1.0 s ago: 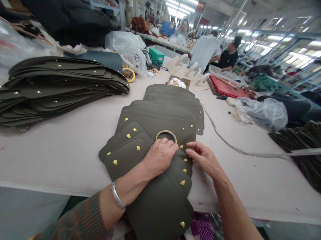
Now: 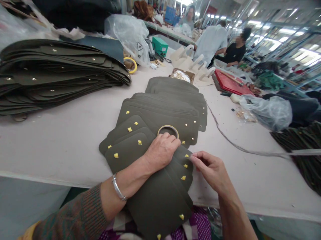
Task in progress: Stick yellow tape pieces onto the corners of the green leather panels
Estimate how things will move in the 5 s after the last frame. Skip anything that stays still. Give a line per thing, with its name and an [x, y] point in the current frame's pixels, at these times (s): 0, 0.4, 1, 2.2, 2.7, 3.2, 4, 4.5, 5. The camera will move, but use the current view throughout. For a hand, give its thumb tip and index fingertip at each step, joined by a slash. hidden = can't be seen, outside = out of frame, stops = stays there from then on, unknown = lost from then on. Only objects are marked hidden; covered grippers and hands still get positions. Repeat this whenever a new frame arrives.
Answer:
yellow tape roll: [168, 133] [168, 133] [168, 134] [168, 130] [163, 126] [174, 114] [177, 113] [175, 119] [174, 118]
stack of taped green leather panels: [149, 183] [149, 183] [149, 183] [152, 180] [148, 177] [147, 174] [138, 159] stops
left hand: [176, 146]/[176, 147] [176, 145]/[176, 147] [175, 146]/[176, 147] [176, 144]/[178, 143] [172, 136]/[172, 137] [183, 121]/[188, 122] [181, 119]/[187, 117] [183, 128]/[188, 123] [185, 127]/[182, 132]
right hand: [192, 157]/[190, 160] [189, 183]/[183, 180] [199, 167]/[195, 161] [174, 214]/[185, 183] [183, 195]/[183, 177] [178, 176]/[177, 162] [196, 132]/[194, 127] [189, 129]/[185, 127] [187, 127]/[185, 130]

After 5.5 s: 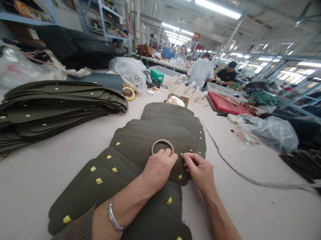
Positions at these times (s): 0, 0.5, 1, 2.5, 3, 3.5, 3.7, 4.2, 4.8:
yellow tape roll: [162, 149] [162, 149] [162, 150] [164, 160] [165, 164] [169, 157] [171, 161] [175, 164] [173, 160]
green leather panel: [148, 157] [148, 157] [148, 157] [142, 165] [144, 165] [142, 171] stops
yellow tape piece: [183, 155] [179, 155] [179, 155] [178, 183] stops
yellow tape piece: hidden hidden hidden hidden hidden hidden [182, 169] [185, 175] [198, 178]
left hand: [171, 161]/[172, 162] [171, 161]/[172, 163] [171, 161]/[172, 163] [176, 175]/[174, 176] [179, 177]/[176, 181] [178, 169]/[181, 169] [180, 174]/[189, 162] [183, 181]/[189, 175] [183, 174]/[183, 178]
right hand: [185, 156]/[183, 157] [183, 154]/[183, 151] [182, 155]/[180, 157] [186, 175]/[186, 158] [188, 175]/[187, 160] [194, 183]/[189, 174] [197, 181]/[192, 175] [191, 181]/[184, 183] [196, 177]/[195, 180]

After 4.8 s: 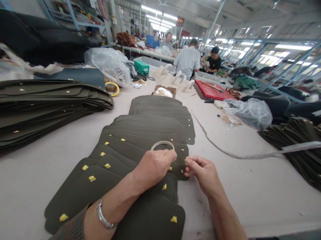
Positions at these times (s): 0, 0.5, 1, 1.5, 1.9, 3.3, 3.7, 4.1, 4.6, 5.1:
yellow tape roll: [163, 149] [157, 145] [157, 146] [157, 148] [157, 147] [168, 162] [160, 155] [152, 147] [143, 139] [144, 138]
green leather panel: [150, 152] [150, 152] [150, 152] [150, 152] [150, 152] [137, 149] [137, 150] [136, 151] [121, 154] [123, 155]
yellow tape piece: [187, 161] [181, 172] [183, 172] [180, 170] [178, 171] hidden hidden hidden hidden hidden
left hand: [173, 160]/[173, 163] [166, 156]/[167, 158] [165, 156]/[167, 159] [167, 157]/[168, 160] [168, 158]/[168, 161] [178, 177]/[180, 175] unknown
right hand: [185, 160]/[185, 163] [183, 172]/[182, 177] [187, 173]/[186, 175] [182, 171]/[181, 176] [182, 171]/[180, 170] [172, 159]/[174, 154] unknown

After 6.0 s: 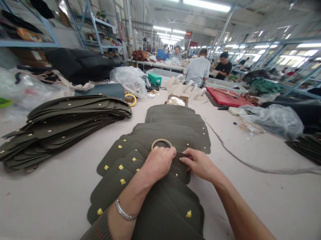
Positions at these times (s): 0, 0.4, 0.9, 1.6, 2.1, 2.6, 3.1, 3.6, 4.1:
yellow tape roll: [161, 147] [163, 145] [171, 148] [172, 153] [169, 151] [164, 150] [165, 151] [164, 148] [162, 145]
green leather panel: [154, 149] [154, 148] [155, 150] [155, 150] [155, 150] [155, 150] [155, 150] [154, 152] [148, 162]
yellow tape piece: hidden hidden [182, 154] [184, 160] [187, 162] [183, 163] [183, 165] [182, 162] [180, 179]
left hand: [173, 155]/[174, 157] [174, 153]/[175, 155] [180, 156]/[185, 153] [183, 162]/[184, 162] [180, 159]/[180, 162] [174, 159]/[176, 160] [174, 159]/[176, 160] [175, 156]/[176, 157] [173, 152]/[175, 154]
right hand: [181, 162]/[182, 163] [185, 158]/[185, 147] [197, 159]/[195, 154] [190, 164]/[185, 165] [187, 161]/[187, 163] [186, 166]/[183, 167] [188, 166]/[187, 164] [183, 163]/[183, 166] [182, 177]/[185, 186]

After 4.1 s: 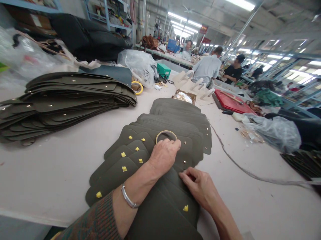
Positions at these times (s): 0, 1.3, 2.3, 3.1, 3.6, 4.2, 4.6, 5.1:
yellow tape roll: [167, 139] [175, 146] [167, 141] [166, 141] [175, 144] [175, 145] [171, 141] [167, 140]
yellow tape piece: hidden [188, 155] [183, 162] [183, 163] [183, 166] [184, 169] stops
left hand: [177, 148]/[178, 150] [185, 156]/[185, 161] [175, 150]/[177, 151] [176, 149]/[178, 150] [184, 153]/[191, 145] [185, 155]/[186, 155] [182, 149]/[181, 152] [175, 149]/[177, 151]
right hand: [183, 173]/[184, 182] [189, 154]/[187, 161] [185, 161]/[184, 159] [185, 162]/[183, 164] [193, 160]/[190, 156] [191, 158]/[188, 158] [190, 149]/[189, 151] [185, 150]/[183, 149]

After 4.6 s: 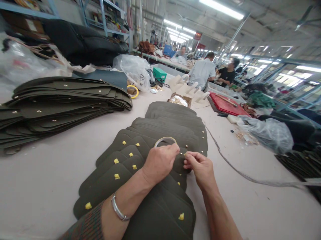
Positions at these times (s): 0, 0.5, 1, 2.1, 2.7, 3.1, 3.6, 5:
yellow tape roll: [166, 145] [162, 144] [161, 139] [165, 138] [166, 139] [165, 142] [165, 142] [174, 149]
green leather panel: [151, 151] [151, 151] [151, 151] [151, 151] [150, 151] [145, 148] stops
yellow tape piece: [186, 155] [179, 153] [180, 154] [180, 155] [180, 155] [180, 155] [180, 155] hidden
left hand: [177, 153]/[176, 156] [171, 153]/[173, 155] [170, 148]/[171, 150] [174, 147]/[176, 149] [170, 152]/[177, 149] [172, 156]/[176, 151] [176, 153]/[178, 152] [185, 158]/[183, 161]
right hand: [185, 153]/[184, 154] [181, 154]/[179, 153] [183, 157]/[181, 157] [187, 162]/[189, 169] [185, 167]/[184, 161] [185, 170]/[185, 159] [195, 146]/[196, 143] [188, 157]/[187, 159]

